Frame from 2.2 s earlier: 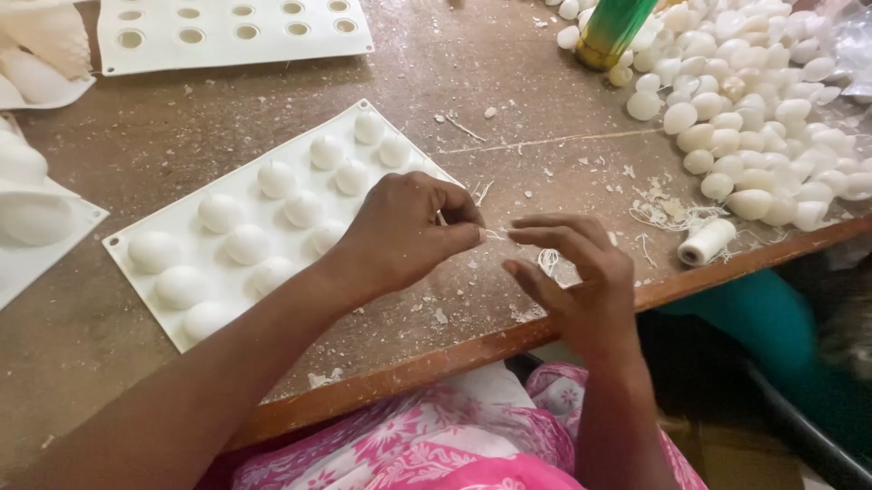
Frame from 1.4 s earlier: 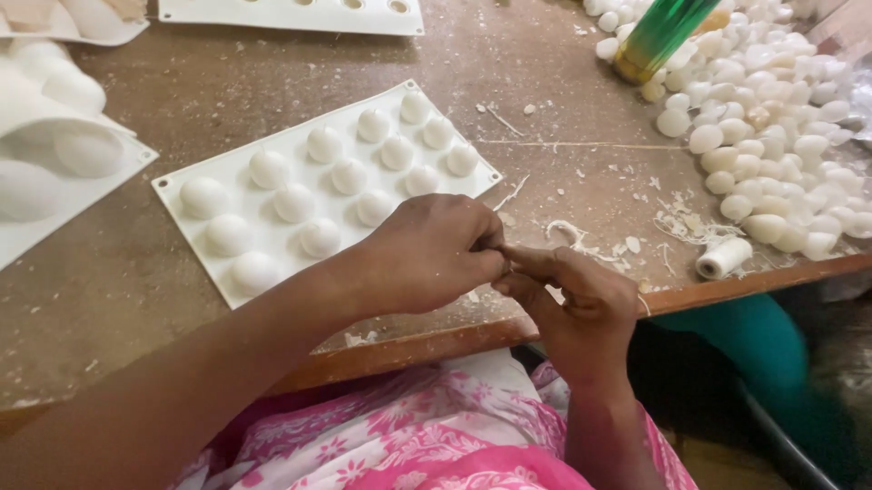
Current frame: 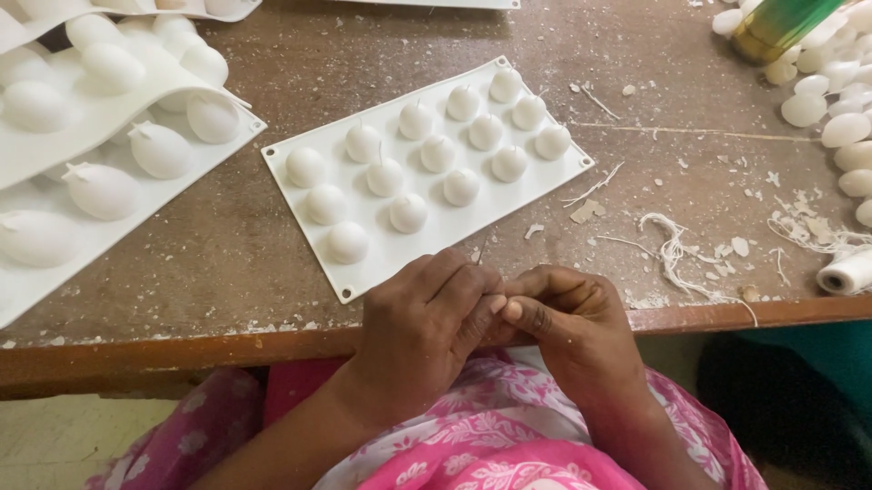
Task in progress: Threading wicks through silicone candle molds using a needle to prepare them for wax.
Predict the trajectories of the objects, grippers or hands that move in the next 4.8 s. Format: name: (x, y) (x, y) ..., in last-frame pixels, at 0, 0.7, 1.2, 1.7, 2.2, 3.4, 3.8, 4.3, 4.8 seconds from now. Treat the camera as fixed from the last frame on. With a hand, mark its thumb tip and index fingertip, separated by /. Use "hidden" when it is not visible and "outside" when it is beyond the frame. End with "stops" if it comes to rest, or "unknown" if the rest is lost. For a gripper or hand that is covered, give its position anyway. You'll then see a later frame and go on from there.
long metal needle: (478, 261) (472, 249) (453, 239) (486, 268) stops
short white wick: hidden (502, 308) (502, 284) (506, 261) stops
left hand: (503, 301)/(487, 283) (498, 294)/(482, 289) (477, 280)/(467, 277) (463, 297)/(470, 285) (457, 302)/(475, 290) stops
right hand: (515, 302)/(504, 294) (502, 322)/(498, 289) (516, 288)/(512, 285) (514, 264)/(512, 255) stops

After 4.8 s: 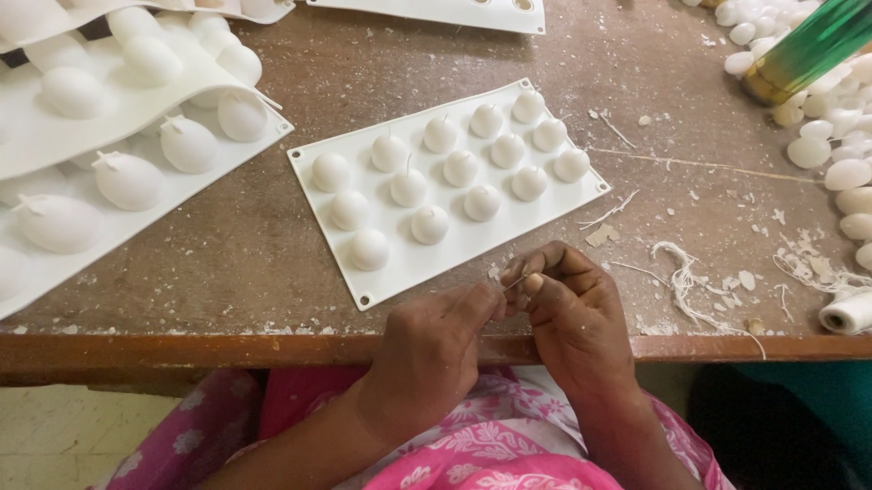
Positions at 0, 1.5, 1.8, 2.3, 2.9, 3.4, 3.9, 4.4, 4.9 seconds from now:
long metal needle: (512, 284) (508, 282) (509, 284) (498, 274) (419, 223) (401, 130) (370, 121) (385, 124) (382, 131)
short white wick: (525, 279) (521, 283) (525, 287) (498, 247) (465, 196) (469, 100) (445, 105) (465, 106) (454, 123)
left hand: (476, 313)/(495, 299) (477, 305)/(484, 292) (477, 308)/(490, 293) (477, 302)/(483, 282) (360, 271)/(342, 264) (335, 163)/(309, 152) (341, 120)/(346, 146) (351, 143)/(344, 133) (357, 146)/(340, 131)
right hand: (531, 279)/(530, 272) (535, 272)/(519, 264) (542, 266)/(532, 261) (517, 276)/(514, 270) (467, 199)/(465, 196) (457, 90)/(468, 105) (425, 101)/(437, 95) (446, 98)/(455, 90) (433, 119)/(447, 110)

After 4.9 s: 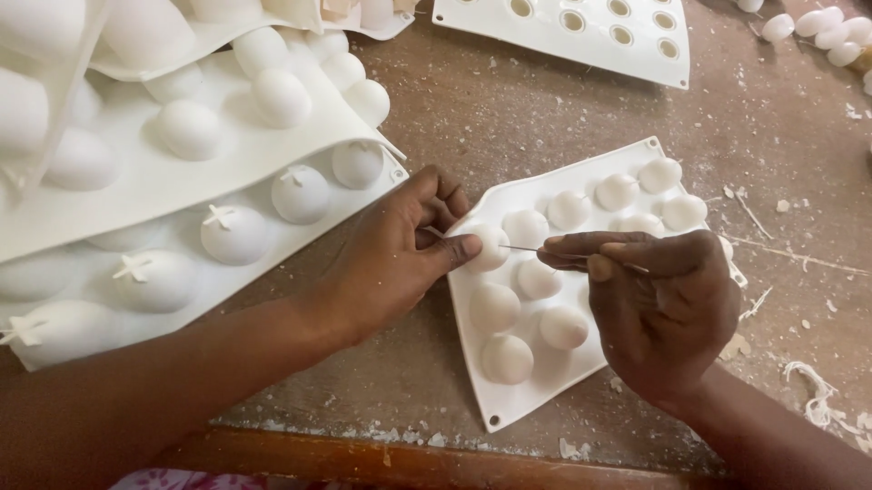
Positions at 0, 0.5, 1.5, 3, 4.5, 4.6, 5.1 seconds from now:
white silicone mold with fifteen small domes: (580, 272) (582, 266) (581, 266) (564, 266) stops
long metal needle: (531, 249) (512, 252) (510, 243) hidden hidden (379, 137) (520, 202)
left hand: (484, 243)/(464, 218) (469, 233)/(457, 223) (418, 217)/(429, 200) (430, 233)/(454, 222) (359, 169)/(363, 170) (382, 136)/(379, 137) (463, 226)/(460, 225)
right hand: (603, 255)/(626, 249) (575, 262)/(588, 268) (544, 245)/(547, 244) (544, 201)/(536, 196) (550, 198)/(545, 189) (554, 197)/(542, 178) (816, 245)/(816, 205)

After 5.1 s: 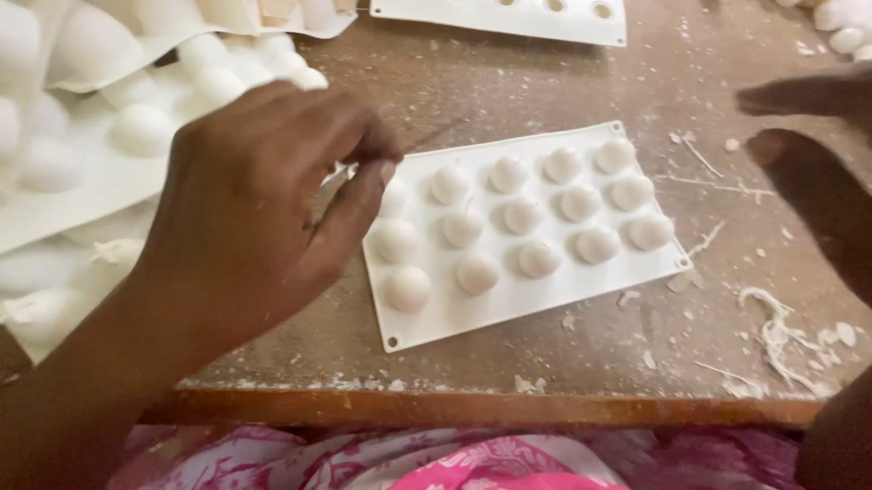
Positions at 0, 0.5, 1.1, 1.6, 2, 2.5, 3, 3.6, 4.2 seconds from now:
long metal needle: (428, 139) (644, 333) (627, 319) (646, 358) (628, 352) (650, 364) (650, 366) (652, 373) (654, 374)
short white wick: hidden (798, 388) (814, 399) (775, 371) (696, 370) (699, 405) (703, 420) (692, 428) (686, 428)
left hand: (380, 168)/(377, 167) (621, 376)/(647, 331) (621, 368)/(641, 326) (634, 384)/(650, 371) (621, 386)/(625, 370) (627, 394)/(631, 369) (627, 398)/(629, 368) stops
right hand: (723, 147)/(722, 110) outside (750, 386)/(744, 366) (702, 350)/(713, 336) (658, 347)/(653, 333) (653, 353)/(651, 342) (659, 357)/(656, 352) (660, 366)/(654, 353) (665, 358)/(660, 348)

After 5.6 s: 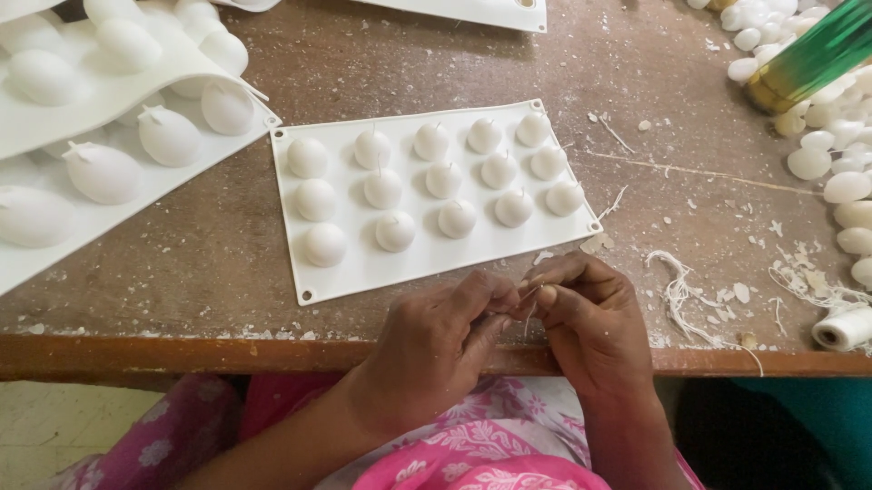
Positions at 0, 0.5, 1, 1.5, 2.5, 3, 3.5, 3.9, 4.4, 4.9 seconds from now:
long metal needle: (529, 294) (529, 294) (527, 294) (504, 243) (514, 252) (536, 270) (531, 279) stops
short white wick: (529, 317) (531, 317) (532, 317) (536, 324) (546, 321) (541, 316) (531, 308) stops
left hand: (509, 322)/(505, 290) (511, 319)/(506, 293) (510, 321)/(506, 292) (478, 292)/(514, 257) (510, 298)/(511, 285) (499, 309)/(517, 294) (513, 325)/(518, 303) (505, 315)/(516, 302) (499, 312)/(515, 303) (497, 313)/(515, 301)

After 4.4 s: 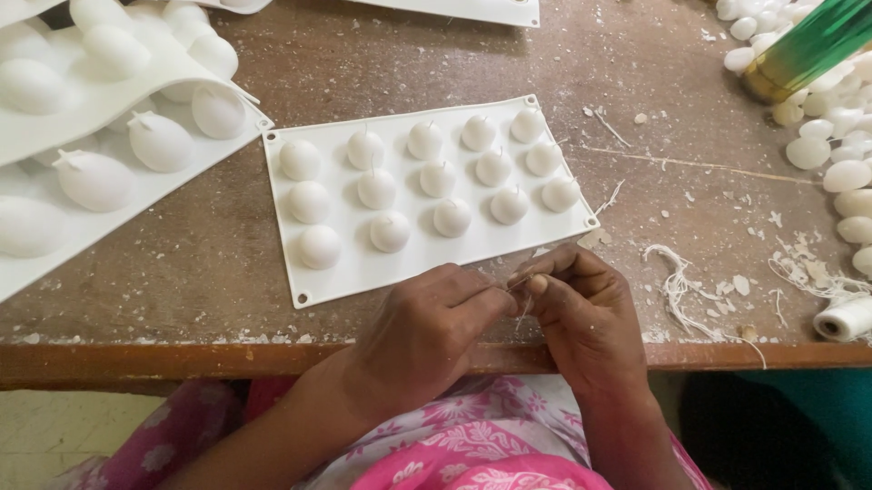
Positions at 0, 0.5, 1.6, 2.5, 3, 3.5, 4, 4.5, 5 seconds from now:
long metal needle: (519, 282) (518, 284) (513, 283) hidden hidden hidden hidden (482, 248) (488, 250)
short white wick: (523, 305) (525, 305) (523, 306) (512, 307) (505, 308) (510, 294) (515, 282) (497, 299) (520, 328)
left hand: (491, 313)/(506, 303) (489, 315)/(506, 302) (490, 316)/(504, 302) (512, 296)/(508, 268) (496, 294)/(484, 274) (508, 293)/(491, 283) (495, 308)/(494, 272) (503, 294)/(499, 277) (505, 297)/(501, 279)
right hand: (538, 281)/(538, 273) (537, 282)/(538, 275) (533, 282)/(531, 272) (519, 288)/(511, 280) (509, 298)/(506, 288) (509, 298)/(508, 292) (518, 292)/(516, 286) (507, 295)/(506, 285) (511, 294)/(503, 287)

